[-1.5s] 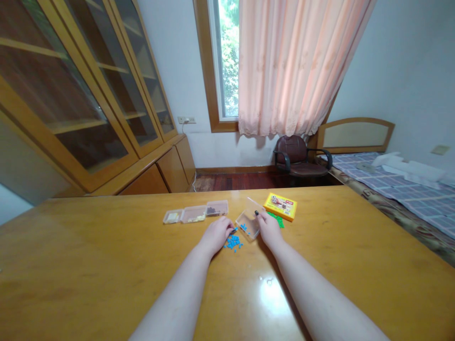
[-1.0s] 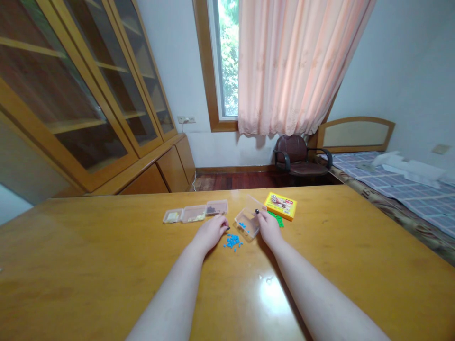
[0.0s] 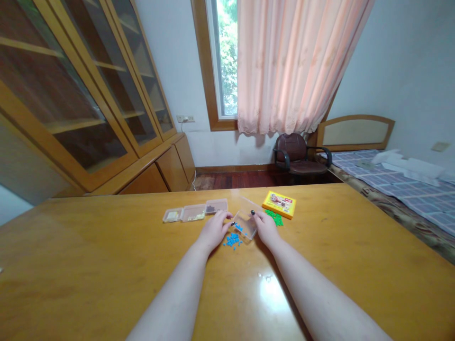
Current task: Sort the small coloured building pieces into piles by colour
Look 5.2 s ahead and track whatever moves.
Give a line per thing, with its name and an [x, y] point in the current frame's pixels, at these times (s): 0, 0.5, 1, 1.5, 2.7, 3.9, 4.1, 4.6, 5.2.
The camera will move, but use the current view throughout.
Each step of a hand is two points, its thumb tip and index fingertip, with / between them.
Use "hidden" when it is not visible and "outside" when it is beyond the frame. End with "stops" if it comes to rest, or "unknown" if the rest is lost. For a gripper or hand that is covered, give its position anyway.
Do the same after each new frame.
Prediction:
left hand: [230, 222]/[232, 220] [230, 232]/[231, 234] [224, 231]/[229, 230] [225, 228]/[226, 231] [228, 230]/[227, 232] [228, 221]/[231, 216] [227, 225]/[226, 221] stops

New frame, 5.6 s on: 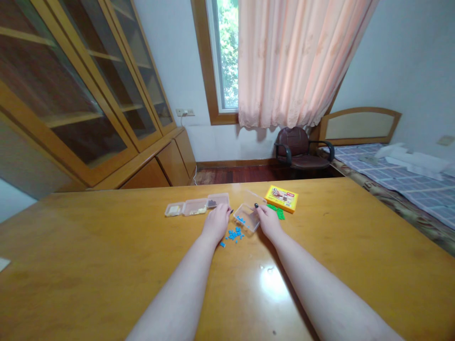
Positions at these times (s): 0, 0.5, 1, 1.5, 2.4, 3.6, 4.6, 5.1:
clear plastic box with hinged lid: [248, 215] [249, 213] [248, 214] [252, 209] [254, 207] [247, 215] [253, 209] [253, 208]
pile of small blue building pieces: [235, 235] [235, 235] [235, 235] [238, 233] [237, 225] stops
left hand: [229, 211]/[230, 212] [221, 249]/[223, 241] [228, 228]/[228, 230] [239, 242]/[231, 222] [226, 217]/[232, 214] [229, 210]/[232, 210] [230, 217]/[237, 215] [231, 218]/[238, 214]
right hand: [257, 207]/[252, 212] [258, 205]/[253, 211] [257, 206]/[252, 211] [262, 201]/[256, 207] [264, 200]/[259, 205] [255, 208]/[251, 214] [263, 201]/[258, 208] [262, 202]/[257, 208]

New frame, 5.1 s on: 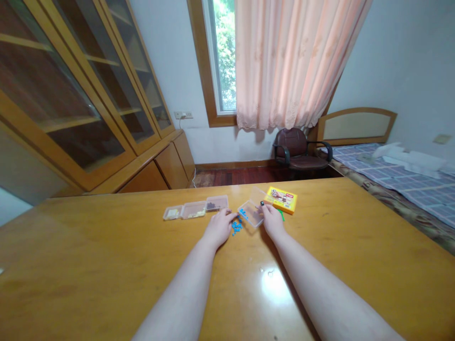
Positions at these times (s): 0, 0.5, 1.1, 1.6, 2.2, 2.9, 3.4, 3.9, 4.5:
left hand: [231, 221]/[238, 216] [230, 221]/[231, 221] [232, 221]/[236, 221] [234, 228]/[236, 227] [231, 218]/[239, 214] [235, 225]/[241, 225] [239, 227]/[244, 225] [239, 227]/[241, 226] [231, 219]/[237, 214]

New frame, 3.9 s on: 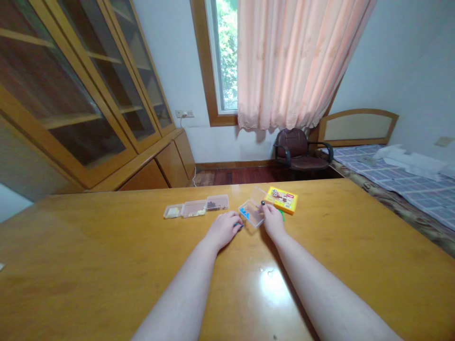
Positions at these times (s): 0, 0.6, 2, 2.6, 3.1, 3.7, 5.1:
left hand: [240, 226]/[241, 226] [231, 218]/[238, 213] [233, 219]/[232, 222] [231, 221]/[234, 221] [231, 219]/[232, 220] [234, 222]/[241, 221] [229, 219]/[229, 221]

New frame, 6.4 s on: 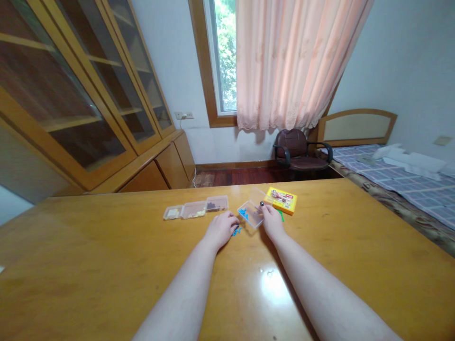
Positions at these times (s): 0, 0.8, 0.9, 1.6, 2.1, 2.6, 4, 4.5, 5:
left hand: [237, 226]/[239, 226] [234, 222]/[235, 220] [234, 221]/[234, 220] [234, 221]/[233, 222] [235, 215]/[238, 215] [225, 214]/[229, 213] [226, 224]/[227, 224] [227, 214]/[230, 214] [228, 224]/[231, 224]

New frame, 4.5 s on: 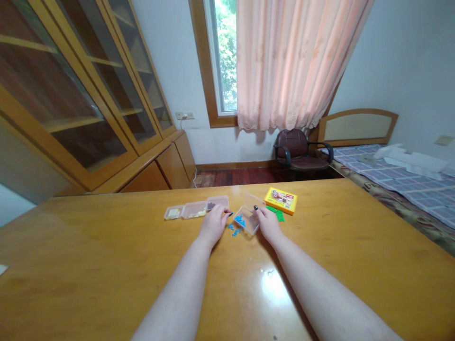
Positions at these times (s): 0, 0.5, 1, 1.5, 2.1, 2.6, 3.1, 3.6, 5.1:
left hand: [228, 214]/[231, 214] [229, 223]/[232, 224] [228, 219]/[229, 221] [224, 225]/[224, 224] [227, 216]/[228, 218] [236, 236]/[233, 230] [234, 230]/[233, 231] [234, 227]/[236, 225] [241, 232]/[237, 229]

